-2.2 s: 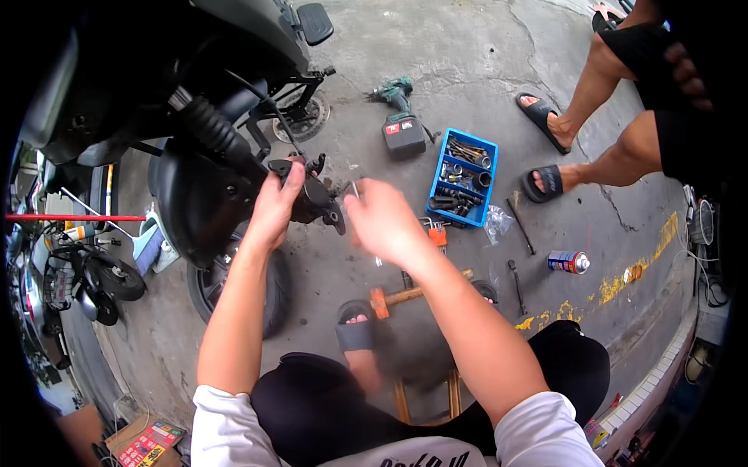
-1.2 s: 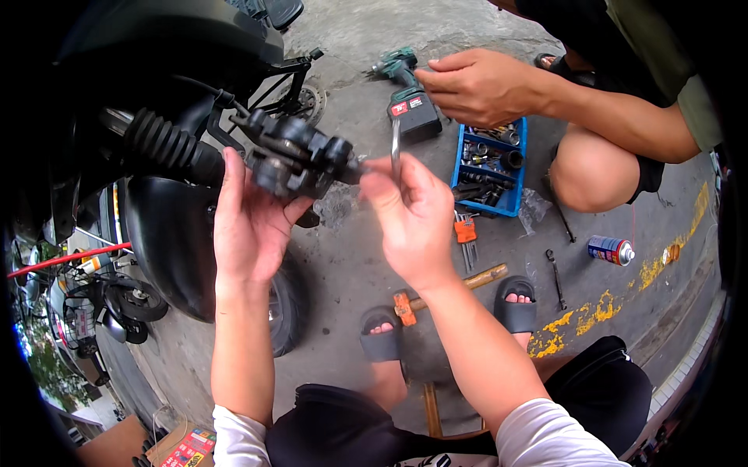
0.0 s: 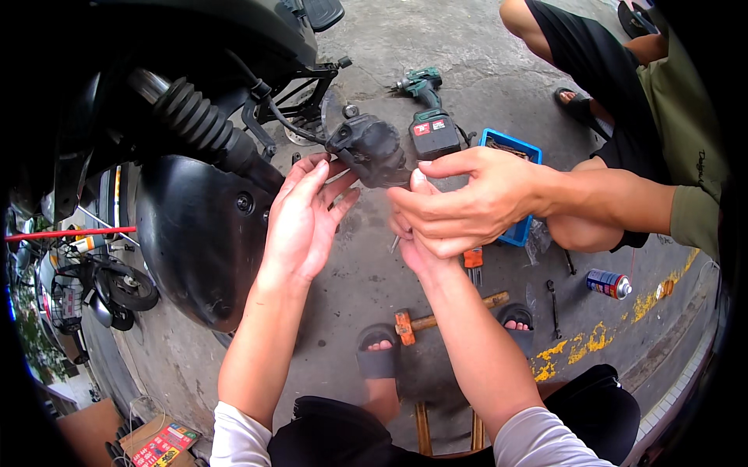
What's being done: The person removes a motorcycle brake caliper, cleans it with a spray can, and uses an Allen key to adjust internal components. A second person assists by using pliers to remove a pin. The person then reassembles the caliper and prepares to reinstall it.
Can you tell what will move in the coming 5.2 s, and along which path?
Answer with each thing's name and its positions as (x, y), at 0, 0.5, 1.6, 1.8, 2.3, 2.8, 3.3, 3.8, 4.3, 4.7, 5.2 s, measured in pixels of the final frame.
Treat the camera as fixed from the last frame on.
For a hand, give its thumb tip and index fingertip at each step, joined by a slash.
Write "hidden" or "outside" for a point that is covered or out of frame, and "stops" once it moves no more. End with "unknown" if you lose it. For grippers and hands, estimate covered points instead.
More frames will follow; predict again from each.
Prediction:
black brake caliper: (370, 149) (370, 151) (354, 163) (356, 167) (358, 166) (351, 173) (346, 183) (333, 146) (344, 145) (356, 122) (356, 122)
silver Allen key: (399, 233) (405, 211) (394, 236) hidden hidden hidden (432, 273) stops
left hand: (317, 163)/(330, 155) (334, 162)/(329, 150) (308, 161)/(314, 149) (304, 167)/(315, 153) (291, 166)/(316, 156) (305, 166)/(313, 159) (301, 165)/(309, 152) (292, 163)/(302, 140) (313, 163)/(310, 139) (362, 225)/(329, 176) (308, 336)/(314, 333)
right hand: (420, 168)/(413, 189) (417, 175)/(408, 189) (403, 190)/(389, 176) (405, 196)/(392, 188) (410, 210)/(406, 194) (398, 239)/(394, 225) (442, 280)/(440, 271) (455, 284)/(457, 273) (495, 268)/(496, 262) (489, 280)/(489, 275) (518, 283)/(519, 277)

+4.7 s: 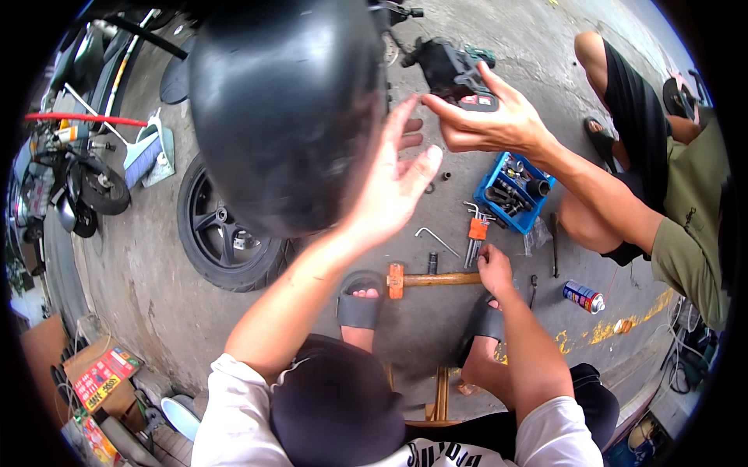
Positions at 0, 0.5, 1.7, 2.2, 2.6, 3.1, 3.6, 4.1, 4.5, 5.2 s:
red T-handle hex wrench: hidden hidden hidden (566, 443) (566, 443) (566, 443) (566, 443) (559, 444) outside outside
left hand: (440, 153)/(412, 99) (297, 267)/(303, 265) (281, 257)/(288, 252) (570, 378)/(566, 315) (543, 302)/(539, 289) (553, 366)/(551, 347) (504, 311)/(505, 296) (475, 314)/(479, 300) (502, 349)/(502, 335) (495, 371)/(495, 355)
right hand: (483, 257)/(483, 253) (518, 265)/(519, 260) (604, 439)/(607, 432) (452, 450)/(455, 445) (437, 451)/(438, 445) (417, 451)/(417, 447) (518, 459)/(515, 457) (532, 446)/(529, 448) outside outside

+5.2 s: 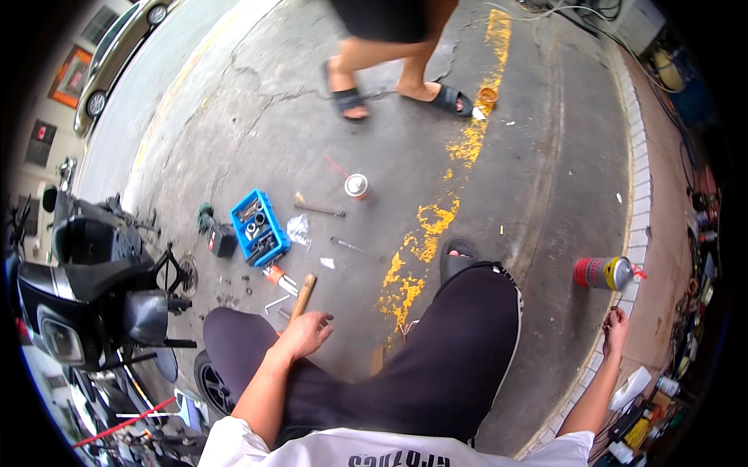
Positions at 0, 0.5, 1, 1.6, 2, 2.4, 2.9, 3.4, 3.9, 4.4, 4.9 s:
black front fender and fork: (145, 315) (145, 315) (145, 315) (145, 315) (145, 315) (145, 315) (145, 315) (172, 316) (158, 317) (160, 344) (155, 350)
left hand: (330, 328)/(329, 318) (331, 337)/(328, 321) (260, 317)/(258, 300) (278, 295)/(275, 275) (235, 301)/(230, 283) (186, 316)/(189, 306) (215, 336)/(211, 329) (205, 290)/(213, 300) (185, 304)/(182, 291) (204, 315)/(197, 318) (186, 303)/(178, 304)
right hand: (613, 309)/(611, 306) (584, 335)/(587, 331) (556, 320)/(562, 309) (491, 354)/(493, 346) (538, 347)/(543, 337) (491, 421)/(491, 421) (243, 370)/(230, 364) (236, 382)/(231, 374) (162, 313)/(166, 284) (181, 369)/(168, 344) (182, 382)/(169, 365)

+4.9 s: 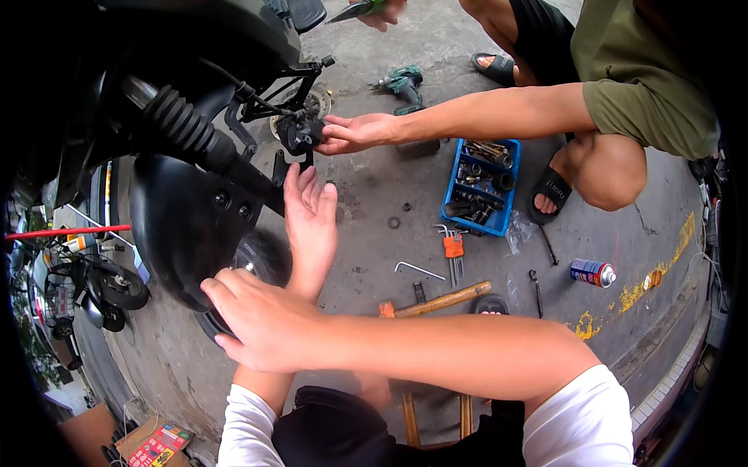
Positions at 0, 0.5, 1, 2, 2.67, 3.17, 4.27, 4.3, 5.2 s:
black brake caliper: (300, 131) (317, 116) (327, 113) (336, 115) (338, 109) (337, 105) (343, 93) (344, 93) (346, 86)
left hand: (332, 187)/(298, 166) (287, 111)/(275, 104) (304, 120)/(299, 102) (300, 120)/(287, 106) (295, 118)/(291, 110) (291, 117)/(293, 110) (291, 116)/(292, 106) (290, 116)/(291, 106) (287, 121)/(288, 108)
right hand: (227, 337)/(212, 284) (204, 315)/(210, 297) (235, 328)/(236, 312) (475, 433)/(457, 409) (478, 439)/(459, 411) (483, 438)/(461, 411) stops

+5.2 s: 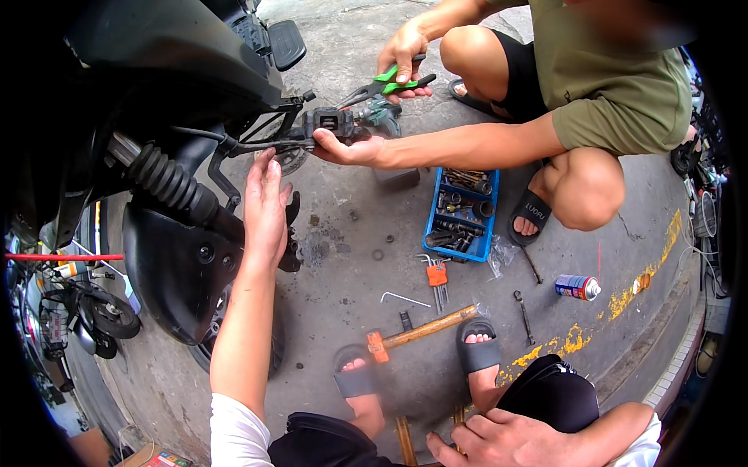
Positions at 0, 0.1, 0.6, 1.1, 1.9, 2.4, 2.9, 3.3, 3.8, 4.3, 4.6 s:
right hand: (471, 455)/(447, 432) (472, 456)/(449, 433) (472, 456)/(448, 433) (472, 457)/(447, 435) (474, 459)/(452, 436) (470, 458)/(444, 434) (474, 458)/(447, 438) (368, 430)/(344, 411) (187, 338)/(182, 325) (191, 344)/(186, 334) (191, 345)/(186, 334)

